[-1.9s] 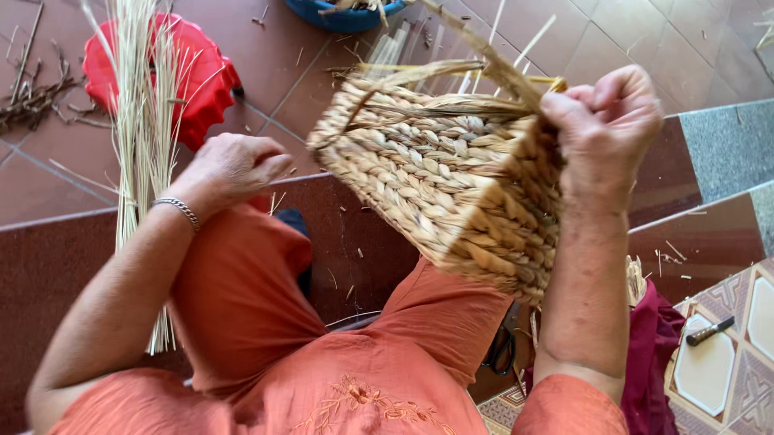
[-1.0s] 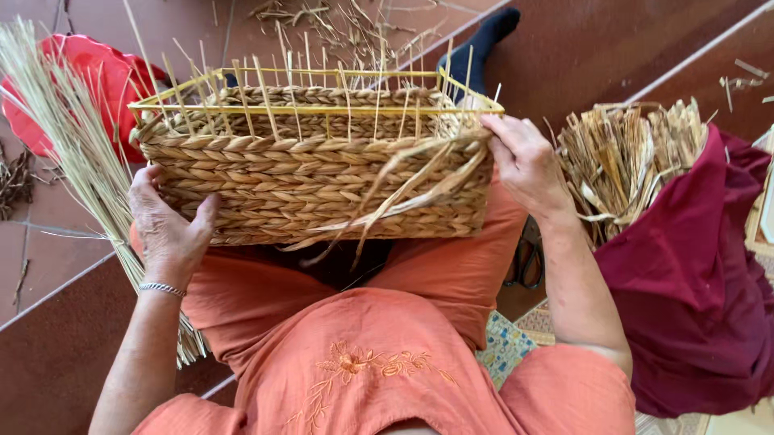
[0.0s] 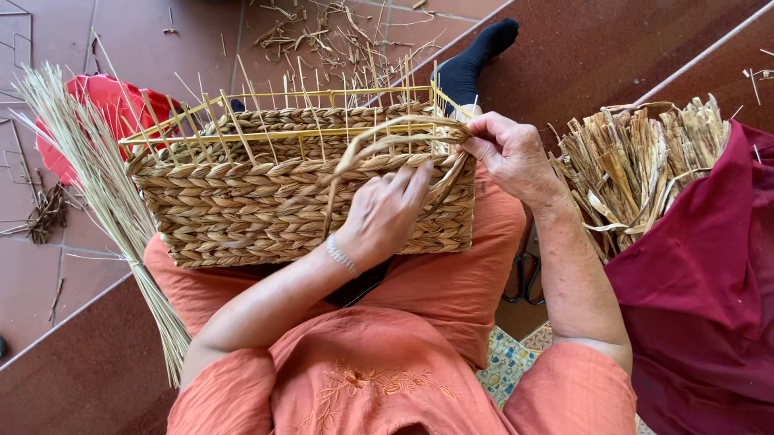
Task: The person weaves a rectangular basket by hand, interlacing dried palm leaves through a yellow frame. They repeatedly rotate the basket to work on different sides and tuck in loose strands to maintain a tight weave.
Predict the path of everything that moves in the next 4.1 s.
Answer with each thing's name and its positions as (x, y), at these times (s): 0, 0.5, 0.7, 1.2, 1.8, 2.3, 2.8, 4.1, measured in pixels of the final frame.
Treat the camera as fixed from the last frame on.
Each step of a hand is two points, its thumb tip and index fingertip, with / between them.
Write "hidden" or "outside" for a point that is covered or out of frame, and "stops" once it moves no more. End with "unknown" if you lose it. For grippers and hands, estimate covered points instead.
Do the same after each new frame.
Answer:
left hand: (414, 188)/(421, 163) (449, 176)/(453, 168) (438, 191)/(446, 162) (393, 186)/(397, 171) (399, 202)/(413, 171) (407, 188)/(419, 161) (407, 154)/(426, 153) (425, 217)/(407, 185)
right hand: (463, 142)/(464, 132) (460, 143)/(459, 133) (452, 148)/(449, 140) (448, 141)/(455, 138) (453, 152)/(441, 138) (449, 146)/(449, 136) (445, 140)/(442, 130) (432, 134)/(436, 130)

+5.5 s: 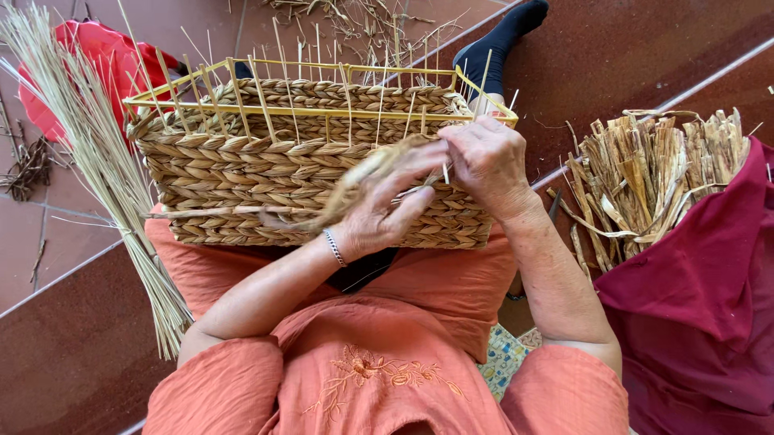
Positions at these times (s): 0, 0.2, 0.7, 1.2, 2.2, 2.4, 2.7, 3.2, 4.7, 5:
woven rectangular basket with yellow frame: (317, 161) (315, 161) (316, 158) (313, 160) (315, 163) (316, 160) (320, 166) (338, 172) (336, 178) (326, 167)
long dried palm leaf strand: hidden hidden hidden hidden hidden hidden hidden hidden (560, 209) (517, 248)
left hand: (422, 180)/(436, 152) (388, 151)/(391, 119) (359, 170)/(366, 149) (372, 144)/(368, 131) (369, 147)/(375, 115) (350, 150)/(350, 145) (329, 167)/(316, 163) (324, 172)/(314, 161) (357, 186)/(360, 166) (422, 223)/(428, 194)
right hand: (443, 135)/(443, 132) (443, 144)/(444, 139) (442, 121)/(453, 120) (432, 157)/(428, 138) (424, 144)/(423, 137) (420, 135)/(427, 138) (455, 150)/(462, 140) (586, 192)/(588, 190) (570, 224)/(574, 223) (468, 233)/(473, 231)

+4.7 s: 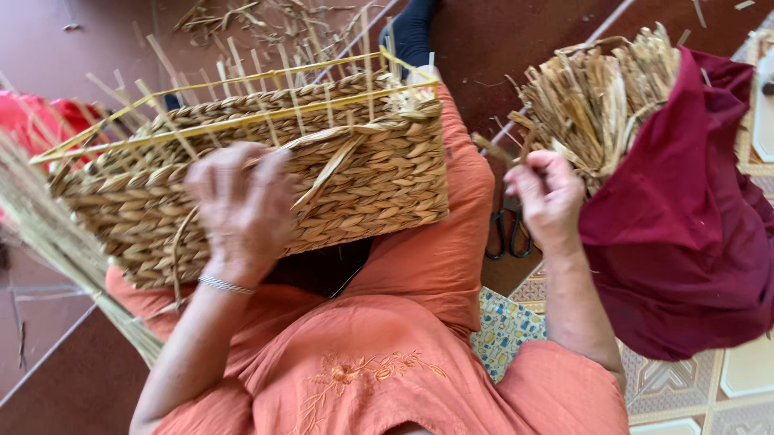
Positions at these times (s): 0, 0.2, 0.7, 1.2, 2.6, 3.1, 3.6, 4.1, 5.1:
woven rectangular basket with yellow frame: (260, 175) (243, 166) (243, 166) (243, 166) (234, 159) (244, 160) (240, 158) (245, 159) (245, 155)
long dried palm leaf strand: (505, 155) (466, 201) (291, 167) hidden (200, 160) (222, 96) (181, 153) (191, 147) hidden
left hand: (295, 180)/(289, 159) (369, 201)/(366, 170) (13, 174)/(40, 160) outside (254, 125)/(256, 104) (338, 89)/(337, 82) (297, 134)/(286, 102) (290, 177)/(272, 154) (328, 93)/(319, 75)
right hand: (518, 166)/(522, 165) (418, 199)/(422, 197) (560, 154)/(560, 152) (401, 124)/(396, 101) (346, 125)/(337, 112) (355, 105)/(348, 96) (337, 120)/(332, 111) (325, 99)/(318, 92) (328, 112)/(320, 103)

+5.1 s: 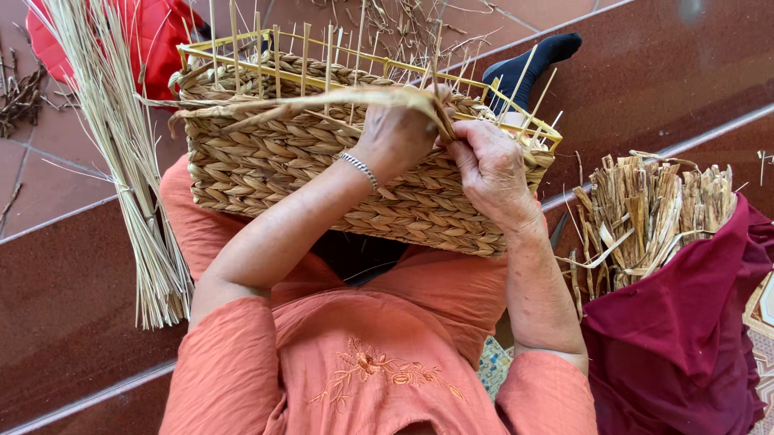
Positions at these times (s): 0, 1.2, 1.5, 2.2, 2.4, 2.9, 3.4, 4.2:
woven rectangular basket with yellow frame: (360, 147) (358, 148) (358, 150) (360, 149) (361, 146) (359, 147) (363, 146) (379, 157)
left hand: (443, 120)/(441, 101) (308, 175)/(304, 126) (392, 191)/(384, 156) (390, 132)/(395, 89) (410, 99)/(409, 63) (391, 179)/(401, 165) (338, 127)/(325, 122) (235, 172)/(202, 145)
right hand: (449, 142)/(448, 132) (417, 128)/(410, 125) (420, 130)/(410, 118) (427, 129)/(423, 122) (428, 124)/(422, 116) (407, 123)/(409, 121) (437, 135)/(442, 126) (553, 157)/(549, 135)

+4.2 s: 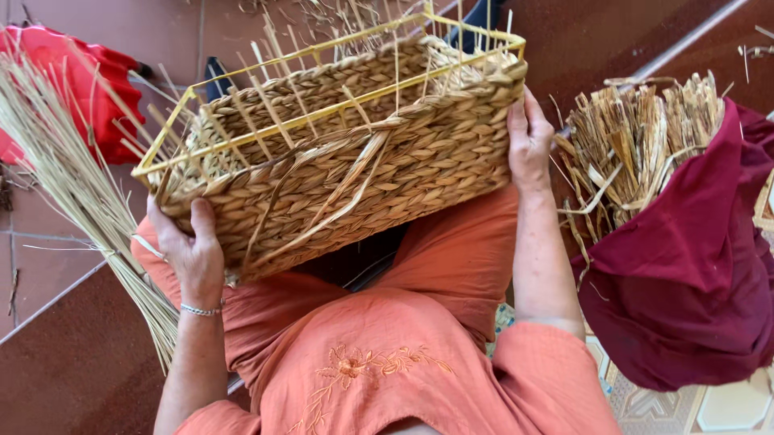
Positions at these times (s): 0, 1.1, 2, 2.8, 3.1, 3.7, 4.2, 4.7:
woven rectangular basket with yellow frame: (339, 151) (342, 155) (340, 136) (334, 136) (339, 136) stops
long dried palm leaf strand: hidden (493, 153) hidden (255, 174) (254, 172) (273, 159) (227, 196) (240, 192)
left hand: (200, 204)/(161, 185) (189, 198)/(115, 180) outside (365, 141)/(353, 116) (322, 205)/(315, 191) (200, 118)/(185, 104) (351, 146)/(355, 126) (291, 122)/(322, 84)
right hand: (515, 104)/(509, 81) (499, 162)/(506, 162) (365, 98)/(364, 87) (375, 88)/(377, 79) (358, 86)/(348, 80) (353, 122)/(356, 114) (377, 119)/(375, 119) (364, 137)/(358, 128)

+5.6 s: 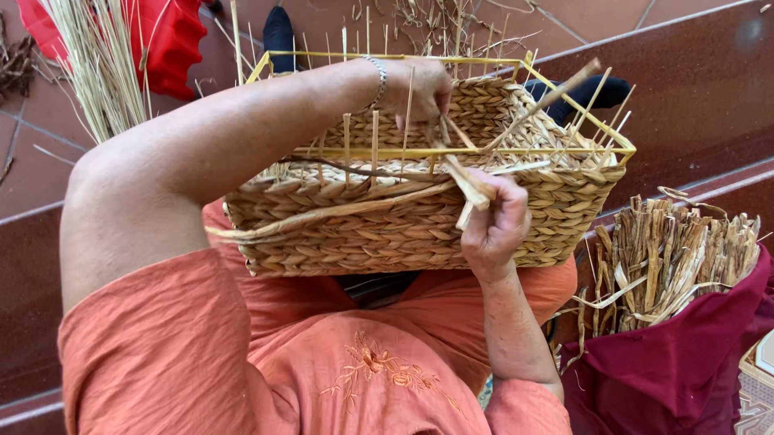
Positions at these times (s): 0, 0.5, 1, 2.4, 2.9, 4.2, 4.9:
long dried palm leaf strand: (329, 213) (339, 218) (325, 220) (318, 214) (308, 218) (267, 223) (267, 223)
left hand: (430, 120)/(434, 121) (383, 83)/(376, 62) (442, 141)/(456, 141) (381, 153)/(383, 153) (385, 135)/(385, 147) (425, 183)/(433, 144) (415, 156)/(404, 137)
right hand: (473, 195)/(485, 184) (450, 175)/(467, 168) (449, 170)/(468, 167) (455, 181)/(457, 172) (421, 164)/(404, 132) (532, 151)/(506, 127) (617, 222)/(576, 208)

